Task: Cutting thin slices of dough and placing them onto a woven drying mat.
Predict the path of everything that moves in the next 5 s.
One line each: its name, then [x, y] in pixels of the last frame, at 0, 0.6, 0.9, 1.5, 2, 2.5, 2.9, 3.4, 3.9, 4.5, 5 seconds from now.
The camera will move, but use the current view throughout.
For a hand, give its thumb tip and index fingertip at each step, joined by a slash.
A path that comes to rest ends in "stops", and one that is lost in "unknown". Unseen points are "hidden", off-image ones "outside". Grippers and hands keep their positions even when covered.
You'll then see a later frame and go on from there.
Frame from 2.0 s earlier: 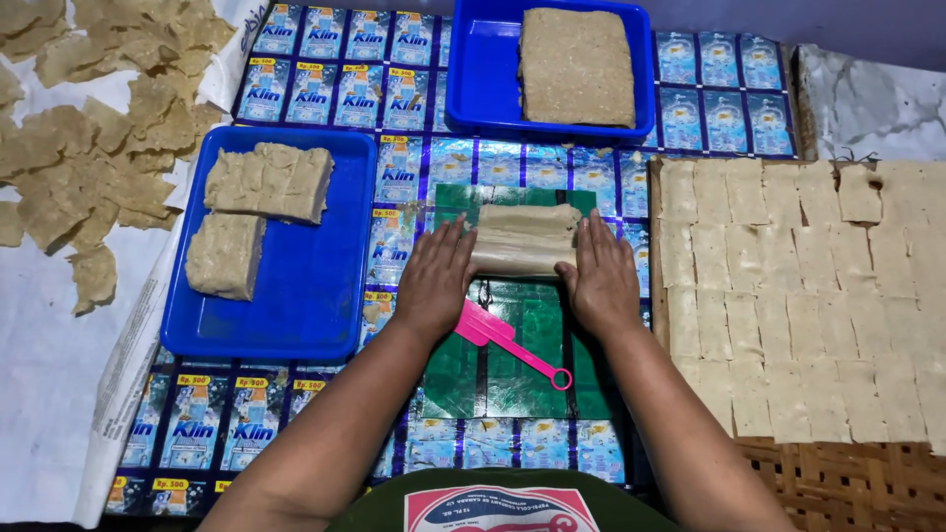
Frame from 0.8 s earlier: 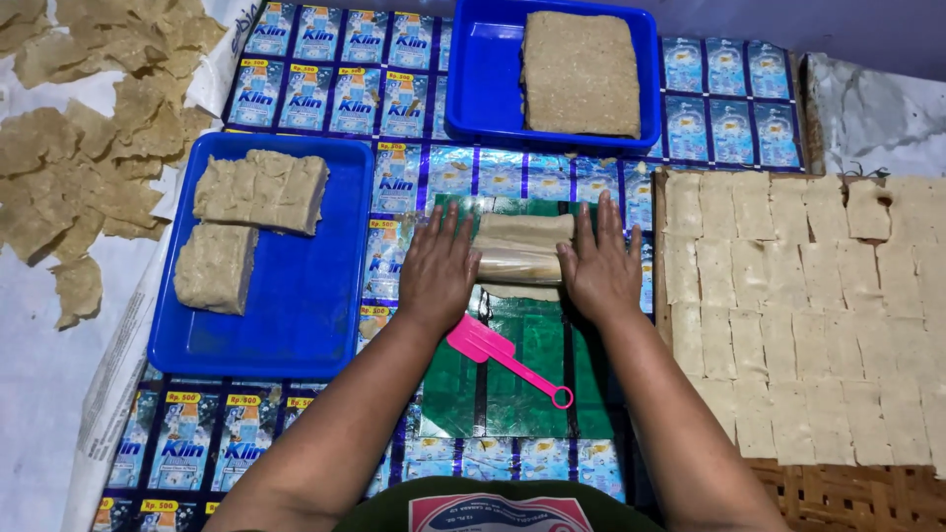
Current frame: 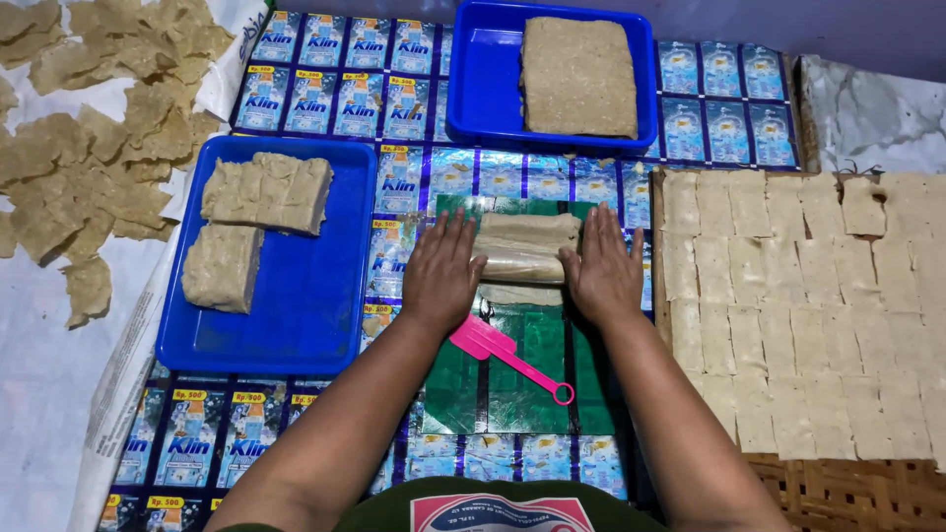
plastic-wrapped rolling pin: [520, 265] [529, 261] [468, 228] [444, 248] stops
pink plastic spatula: [506, 355] [498, 350] [525, 347] [574, 322] [574, 283] [511, 321] [503, 316] [505, 268] [602, 282] [583, 288] [556, 281]
left hand: [487, 258]/[472, 221] [489, 286]/[478, 243] [447, 300]/[412, 274] [438, 320]/[415, 293] stops
right hand: [562, 249]/[592, 211] [496, 379]/[516, 346] [536, 380]/[544, 373] [573, 338]/[582, 340] [572, 297]/[581, 301] [510, 340]/[520, 335] [500, 336]/[510, 332] [502, 287]/[514, 283] [614, 291]/[603, 285] [598, 301]/[587, 287] [564, 292]/[556, 285]

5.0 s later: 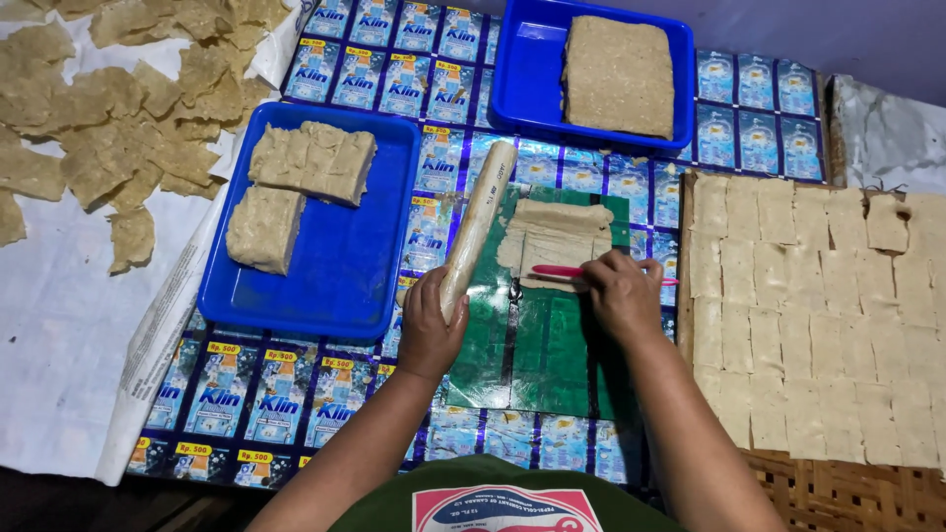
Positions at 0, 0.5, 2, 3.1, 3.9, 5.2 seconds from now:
plastic-wrapped rolling pin: [475, 231] [475, 230] [472, 231] [475, 230] [446, 227] [446, 227]
pink plastic spatula: [582, 273] [632, 263] [640, 262] [605, 322] [578, 303] [587, 299]
thin rectangular dough slice: hidden hidden [557, 270] [557, 270] [567, 273] [630, 335]
left hand: [465, 297]/[448, 270] [465, 297]/[447, 269] [464, 298]/[447, 272] [467, 297]/[451, 271] [527, 243]/[545, 261] [568, 249]/[597, 300]
right hand: [589, 285]/[582, 277] [644, 272]/[635, 267] [647, 280]/[639, 262] [610, 339]/[613, 341] [581, 323]/[584, 322] [706, 341]/[667, 331]

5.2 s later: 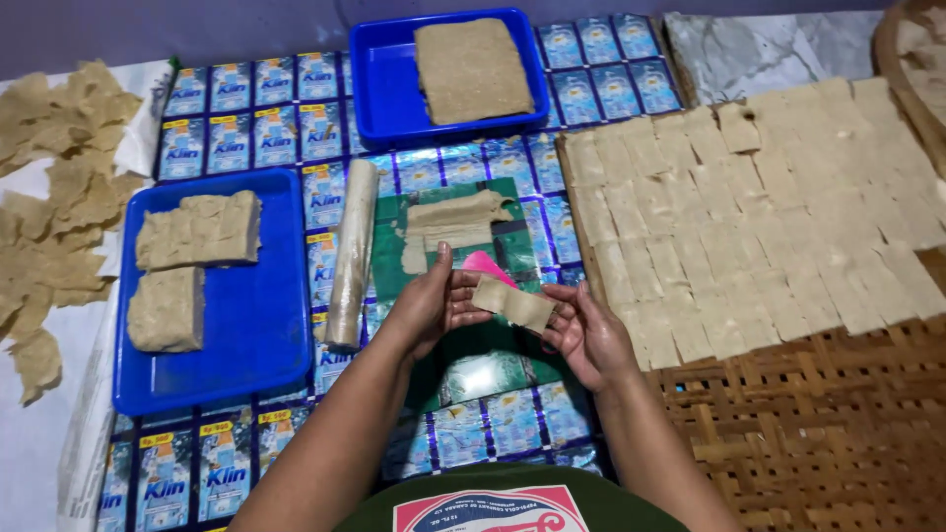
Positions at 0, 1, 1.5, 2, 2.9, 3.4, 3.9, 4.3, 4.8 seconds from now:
plastic-wrapped rolling pin: [352, 253] [352, 253] [352, 253] [352, 253] [352, 253] [343, 251] [353, 253] [359, 247] [370, 246]
pink plastic spatula: [489, 272] [489, 272] [489, 272] [489, 272] [489, 272] [485, 289] [506, 256] [467, 229] [496, 222]
thin rectangular dough slice: [513, 303] [944, 235] outside outside [928, 268] [928, 268] hidden hidden hidden
left hand: [437, 244]/[484, 281] [602, 340]/[603, 311] [611, 338]/[611, 310] [610, 338]/[612, 311] [430, 314]/[426, 293] [368, 334]/[362, 303] [365, 336]/[358, 304] [369, 329]/[356, 289] [363, 320]/[342, 273]
right hand: [585, 288]/[553, 290] outside outside outside [519, 328]/[528, 292] [499, 326]/[510, 315] [524, 288]/[520, 270] [484, 264]/[485, 250] [512, 253]/[512, 243]

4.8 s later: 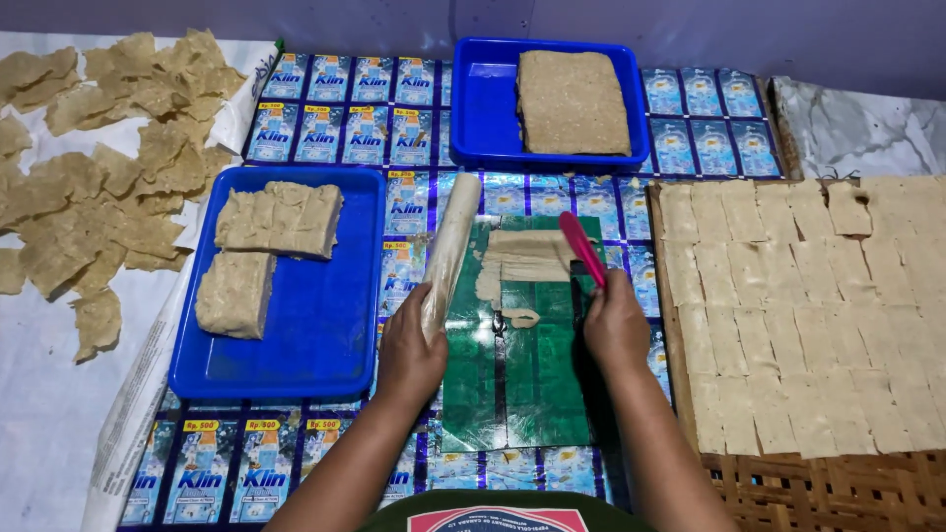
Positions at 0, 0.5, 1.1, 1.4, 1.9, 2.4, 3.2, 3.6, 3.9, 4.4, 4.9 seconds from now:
plastic-wrapped rolling pin: [446, 259] [499, 245] [521, 234] [524, 238] [524, 248] [520, 260] [520, 281] [519, 256] [517, 262] [518, 305] [519, 268]
pink plastic spatula: [590, 260] [547, 332] [555, 331] stops
left hand: [440, 336]/[429, 286] [449, 288]/[450, 242] [477, 236]/[494, 202] [482, 240]/[495, 206] [495, 199]/[488, 194] [485, 230]/[481, 208] [489, 284]/[480, 250] [492, 218]/[478, 194] [500, 234]/[481, 207] [485, 337]/[489, 295] [502, 270]/[482, 231]
right hand: [601, 294]/[601, 283] [567, 349]/[579, 345] [578, 200]/[579, 193] [581, 204]/[580, 189] [570, 201]/[582, 172] [562, 219]/[569, 190] [558, 279]/[582, 239] [561, 209]/[571, 178] [557, 221]/[568, 189] [554, 331]/[577, 286] [560, 251]/[584, 214]

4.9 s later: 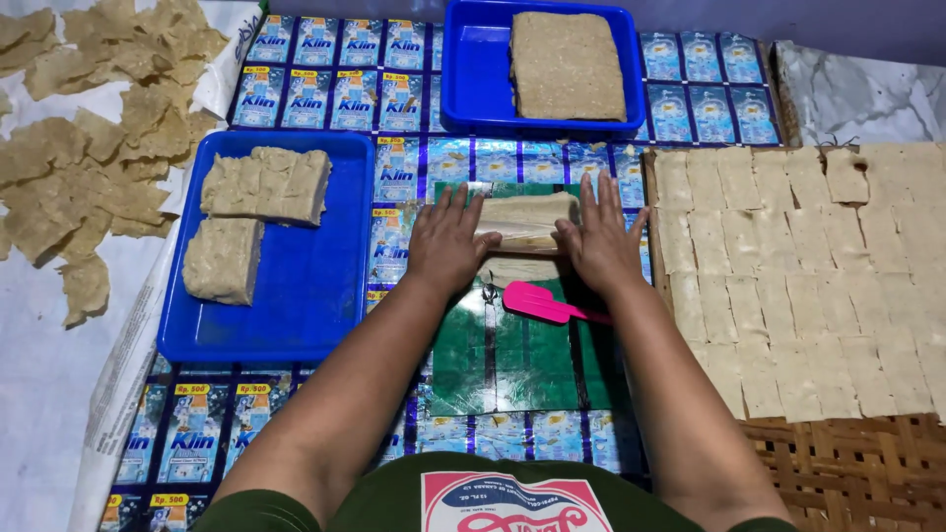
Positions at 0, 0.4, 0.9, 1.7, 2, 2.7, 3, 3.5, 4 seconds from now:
plastic-wrapped rolling pin: [517, 238] [497, 207] [441, 228] stops
pink plastic spatula: [559, 309] [543, 318] [548, 323] [576, 303] [573, 274] [508, 308] [503, 301] [501, 254] [608, 254]
left hand: [500, 236]/[479, 196] [467, 274]/[443, 250] [438, 298]/[417, 264] [439, 295]/[422, 265] stops
right hand: [560, 216]/[585, 178] [560, 347]/[563, 329] [559, 347]/[573, 329] [576, 334]/[584, 334] [573, 306]/[581, 307] [509, 341]/[515, 334] [501, 335]/[508, 331] [498, 284]/[506, 283] [631, 265]/[625, 258]

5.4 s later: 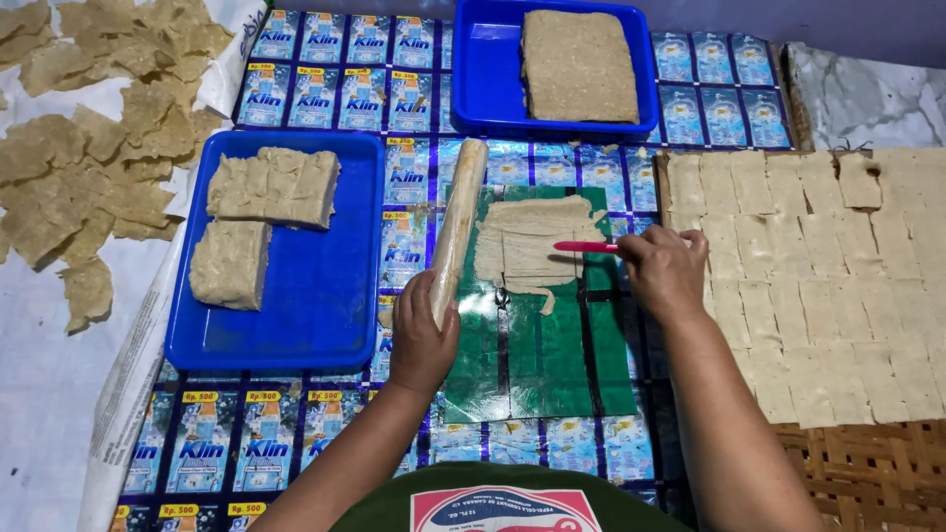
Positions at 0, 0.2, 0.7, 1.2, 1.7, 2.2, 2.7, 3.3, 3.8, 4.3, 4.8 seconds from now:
pink plastic spatula: [608, 248] [617, 242] [593, 244] [546, 244] [615, 247] [625, 262] [618, 267] [597, 313] [541, 326] [593, 306] [539, 287]
left hand: [452, 304]/[436, 274] [452, 304]/[435, 274] [451, 303]/[436, 273] [450, 305]/[433, 274] [451, 305]/[436, 275] [451, 306]/[434, 276] [451, 306]/[434, 275] [450, 305]/[433, 275] [451, 308]/[433, 278] [512, 283]/[518, 255] [499, 233]/[526, 251]
right hand: [631, 258]/[623, 257] [637, 248]/[632, 249] [613, 253]/[609, 250] [559, 250]/[558, 246] [635, 254]/[629, 254] [651, 291]/[637, 266] [636, 278]/[616, 264] [598, 331]/[600, 336] [572, 359]/[551, 328] [578, 315]/[578, 329] [544, 314]/[546, 304]

